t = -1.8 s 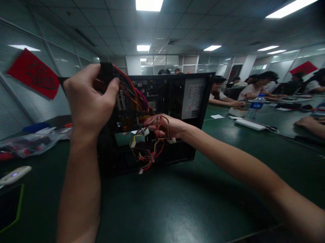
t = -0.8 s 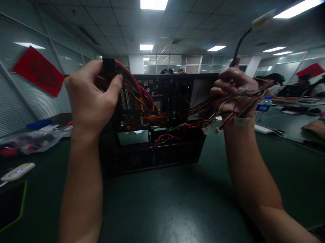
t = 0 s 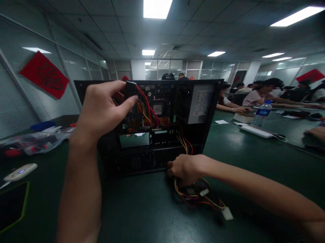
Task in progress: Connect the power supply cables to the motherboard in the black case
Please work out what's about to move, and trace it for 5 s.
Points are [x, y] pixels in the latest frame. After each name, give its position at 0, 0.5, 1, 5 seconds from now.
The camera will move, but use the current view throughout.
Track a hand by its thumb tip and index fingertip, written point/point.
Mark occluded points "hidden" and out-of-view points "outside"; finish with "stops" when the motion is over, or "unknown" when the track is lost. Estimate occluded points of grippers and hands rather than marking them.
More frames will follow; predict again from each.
bundle of colored wires with white plugs: [196, 189] [209, 179] [176, 208] [169, 142]
left hand: [136, 99]/[134, 98] [135, 101]/[129, 98] [144, 104]/[138, 101] [138, 98]/[135, 88]
right hand: [179, 183]/[174, 175] [194, 169]/[191, 165] [183, 209]/[161, 195] [187, 173]/[176, 146]

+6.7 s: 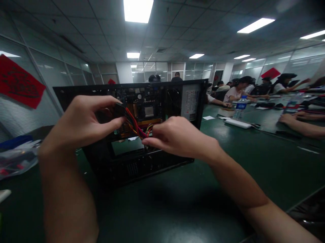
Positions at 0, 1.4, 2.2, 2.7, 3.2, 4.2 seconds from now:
main power cable with wide black connector: [128, 117] [153, 114] [151, 111] [152, 116] [150, 117] [152, 126]
left hand: [126, 119]/[126, 114] [145, 123]/[147, 94] [150, 118]/[148, 93] [153, 128]/[154, 98] [150, 122]/[147, 99] [146, 121]/[149, 118]
right hand: [144, 144]/[156, 141] [154, 109]/[159, 116] [153, 108]/[154, 115] [155, 115]/[156, 122] [153, 115]/[143, 107] [151, 122]/[144, 120]

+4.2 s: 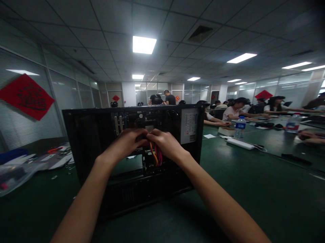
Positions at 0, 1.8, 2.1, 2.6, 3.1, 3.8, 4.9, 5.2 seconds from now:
main power cable with wide black connector: [152, 145] [150, 160] [150, 160] [151, 160] [151, 160] [150, 161] [147, 159] [147, 159]
left hand: [147, 140]/[150, 137] [144, 155]/[147, 155] [144, 154]/[146, 153] [145, 153]/[146, 155] [145, 155]/[145, 152] [144, 153]/[144, 154] stops
right hand: [151, 141]/[145, 138] [158, 155]/[154, 157] [158, 158]/[155, 159] [158, 159]/[156, 159] [157, 159]/[156, 159] [157, 160]/[156, 158] [151, 152]/[149, 151] [153, 152]/[151, 151]

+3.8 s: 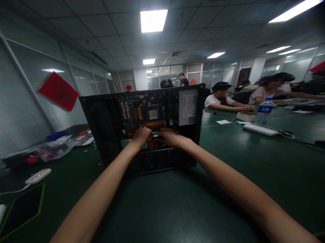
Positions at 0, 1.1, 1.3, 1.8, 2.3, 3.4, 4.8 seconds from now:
right hand: [160, 141]/[159, 140] [155, 134]/[153, 134] [157, 134]/[155, 134] [157, 133]/[156, 133] [156, 133]/[155, 132] [157, 132]/[156, 132] [158, 135]/[159, 137]

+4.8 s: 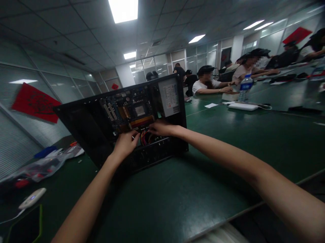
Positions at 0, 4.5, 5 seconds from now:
black computer case: [132, 126] [206, 104] [195, 110]
right hand: [149, 132]/[151, 133] [227, 103]/[223, 115] [205, 124]/[202, 128]

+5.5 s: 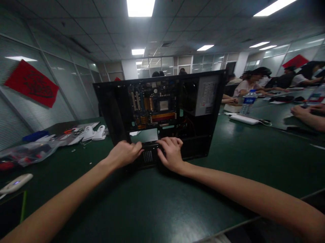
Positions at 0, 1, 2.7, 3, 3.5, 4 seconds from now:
black computer case: [160, 122] [131, 128] stops
main power cable with wide black connector: hidden hidden hidden [147, 128] [142, 124] [144, 120]
left hand: [141, 149]/[137, 150] [119, 162]/[109, 164] [111, 115]/[113, 110] [125, 132]/[124, 128] [141, 134]/[141, 128] [147, 131]/[143, 132]
right hand: [159, 149]/[156, 144] [167, 151]/[164, 144] [149, 134]/[146, 134] [150, 133]/[147, 128] [145, 122]/[141, 116] [146, 123]/[140, 118]

